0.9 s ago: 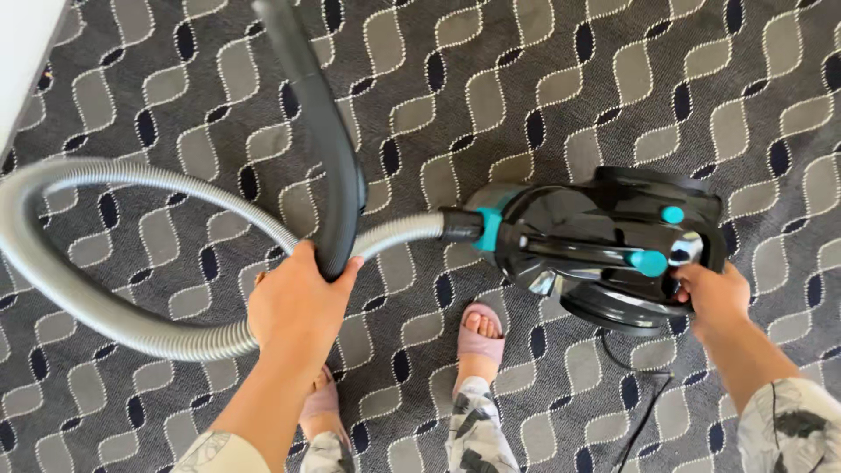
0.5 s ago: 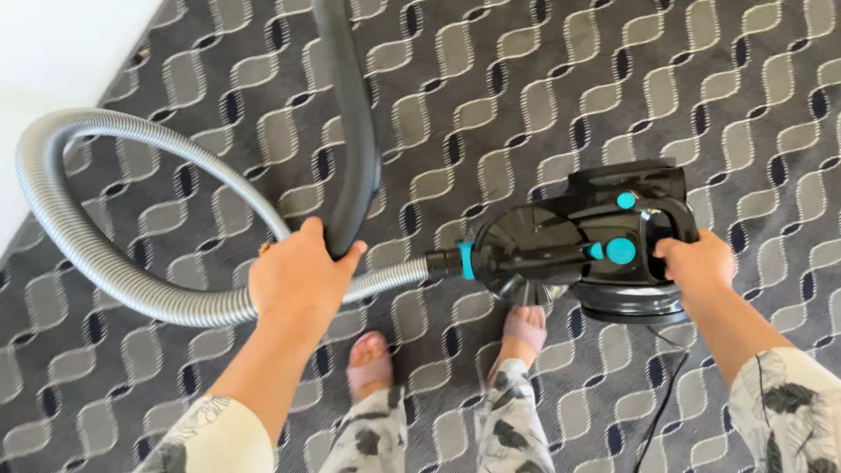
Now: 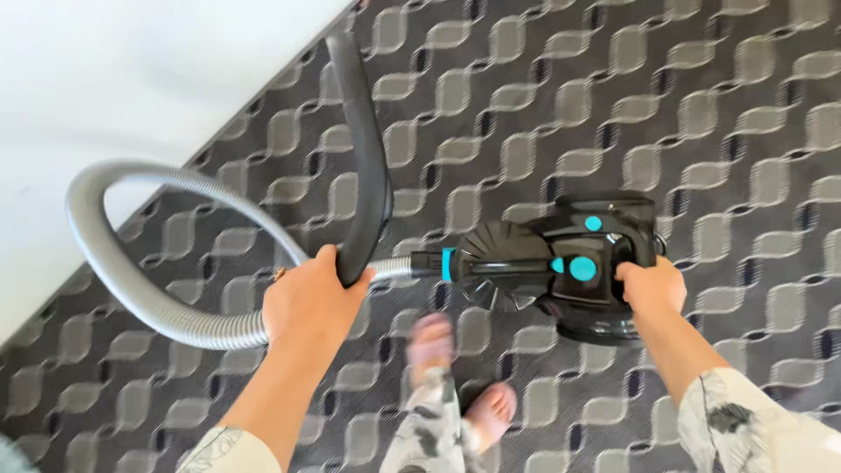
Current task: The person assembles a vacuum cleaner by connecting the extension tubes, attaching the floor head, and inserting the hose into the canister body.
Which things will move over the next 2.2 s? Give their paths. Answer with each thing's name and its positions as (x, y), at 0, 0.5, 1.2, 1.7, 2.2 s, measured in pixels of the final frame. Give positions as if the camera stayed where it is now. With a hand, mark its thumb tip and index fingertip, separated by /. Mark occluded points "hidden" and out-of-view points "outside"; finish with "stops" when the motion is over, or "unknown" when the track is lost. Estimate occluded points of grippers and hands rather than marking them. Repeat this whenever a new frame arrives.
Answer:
black and teal vacuum canister: (559, 267) (523, 249) (530, 248) (387, 384) hidden
grey vacuum hose with black handle: (365, 230) (349, 228) (364, 243) (152, 306) hidden
left hand: (369, 273)/(333, 275) (344, 270)/(310, 268) (350, 293)/(324, 283) (201, 363)/(151, 360) unknown
right hand: (619, 270)/(626, 270) (584, 254)/(591, 253) (599, 277)/(601, 270) (319, 329)/(312, 293) unknown

